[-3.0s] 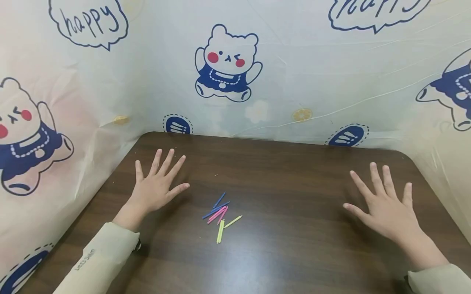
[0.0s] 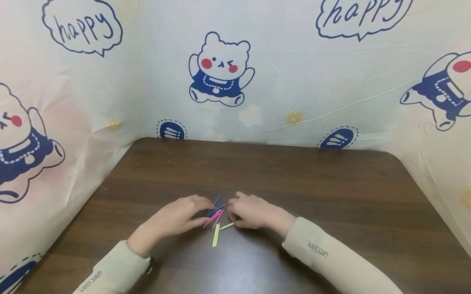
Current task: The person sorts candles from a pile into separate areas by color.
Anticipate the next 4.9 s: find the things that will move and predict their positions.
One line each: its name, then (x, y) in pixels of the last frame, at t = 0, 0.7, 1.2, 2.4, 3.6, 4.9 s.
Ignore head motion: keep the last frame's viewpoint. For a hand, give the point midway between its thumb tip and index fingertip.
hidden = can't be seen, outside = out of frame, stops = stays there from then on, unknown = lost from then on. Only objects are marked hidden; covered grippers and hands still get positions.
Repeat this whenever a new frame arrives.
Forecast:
yellow candle: (228, 226) (244, 215) (259, 202) (279, 181) (280, 178) (281, 178)
left hand: (205, 216) (207, 218) (208, 219) (210, 221) (210, 228) (211, 232)
right hand: (229, 225) (245, 215) (260, 203) (280, 183) (281, 179) (245, 213)

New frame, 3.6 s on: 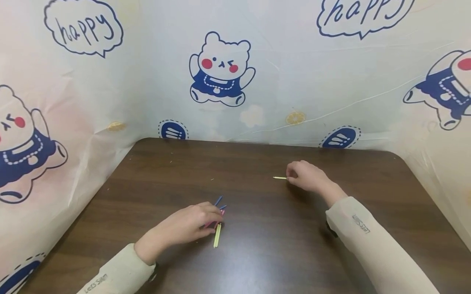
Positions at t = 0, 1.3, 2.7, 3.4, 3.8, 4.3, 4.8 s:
yellow candle: (216, 235) (216, 235) (219, 234) (200, 213) (205, 198) (223, 185) (246, 178)
left hand: (211, 228) (212, 232) (208, 233) (190, 214) (194, 199) (212, 185) (236, 178)
right hand: (282, 179) (246, 213) (227, 218) (227, 222) (225, 225) (223, 234) (224, 240)

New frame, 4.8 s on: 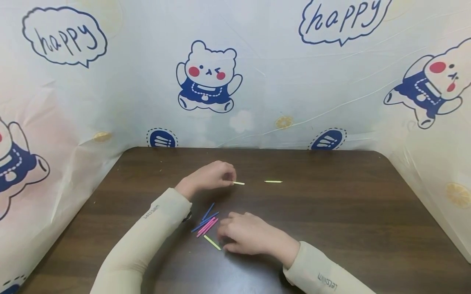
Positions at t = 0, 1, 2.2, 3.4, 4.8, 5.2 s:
yellow candle: (237, 183) (270, 183) stops
yellow candle: (212, 243) (212, 243) (212, 243) (212, 243) (213, 242) (228, 233)
left hand: (227, 183) (259, 182) (256, 181) (206, 187) (194, 211) (193, 217)
right hand: (217, 247) (218, 252) (219, 248) (212, 247) (219, 240) (231, 232)

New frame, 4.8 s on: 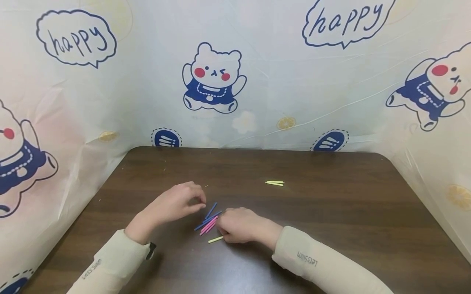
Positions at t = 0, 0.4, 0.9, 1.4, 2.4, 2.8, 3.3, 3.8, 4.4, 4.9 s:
yellow candle: (216, 239) (231, 230) (252, 214) (269, 199) (274, 182) (275, 179) stops
left hand: (198, 208) (197, 214) (200, 221) (203, 223) (200, 225) (200, 226) (197, 230) (194, 234) stops
right hand: (222, 237) (233, 229) (255, 215) (269, 201) (276, 187) (277, 184) (270, 186) (257, 196) (238, 212) (228, 222)

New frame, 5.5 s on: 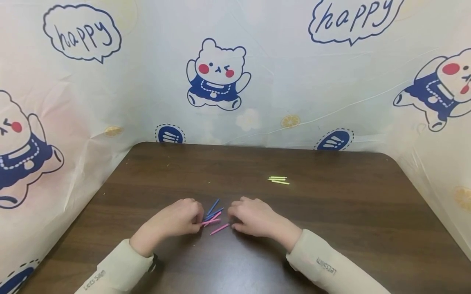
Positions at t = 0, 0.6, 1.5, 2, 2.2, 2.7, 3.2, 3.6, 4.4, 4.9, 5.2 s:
pink candle: (210, 222) (210, 201) (231, 183) (244, 177) (246, 178) (250, 176) stops
left hand: (191, 226) (193, 206) (217, 185) (229, 179) (231, 179) (235, 176) (237, 174) (232, 172) (211, 180) (202, 190) (202, 197)

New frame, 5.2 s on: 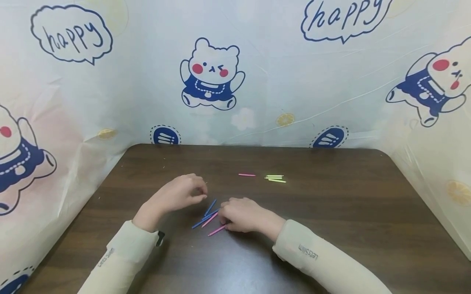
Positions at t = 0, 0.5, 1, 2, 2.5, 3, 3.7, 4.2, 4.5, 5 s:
pink candle: (218, 230) (218, 230) (216, 231) (221, 228) (228, 223) (233, 215) (241, 201) (243, 189) (244, 183) (245, 178)
left hand: (198, 197) (196, 207) (196, 212) (196, 216) (195, 219) (195, 220) stops
right hand: (219, 227) (220, 228) (219, 229) (223, 226) (231, 222) (236, 214) (243, 201) (244, 191) (246, 186) (246, 180)

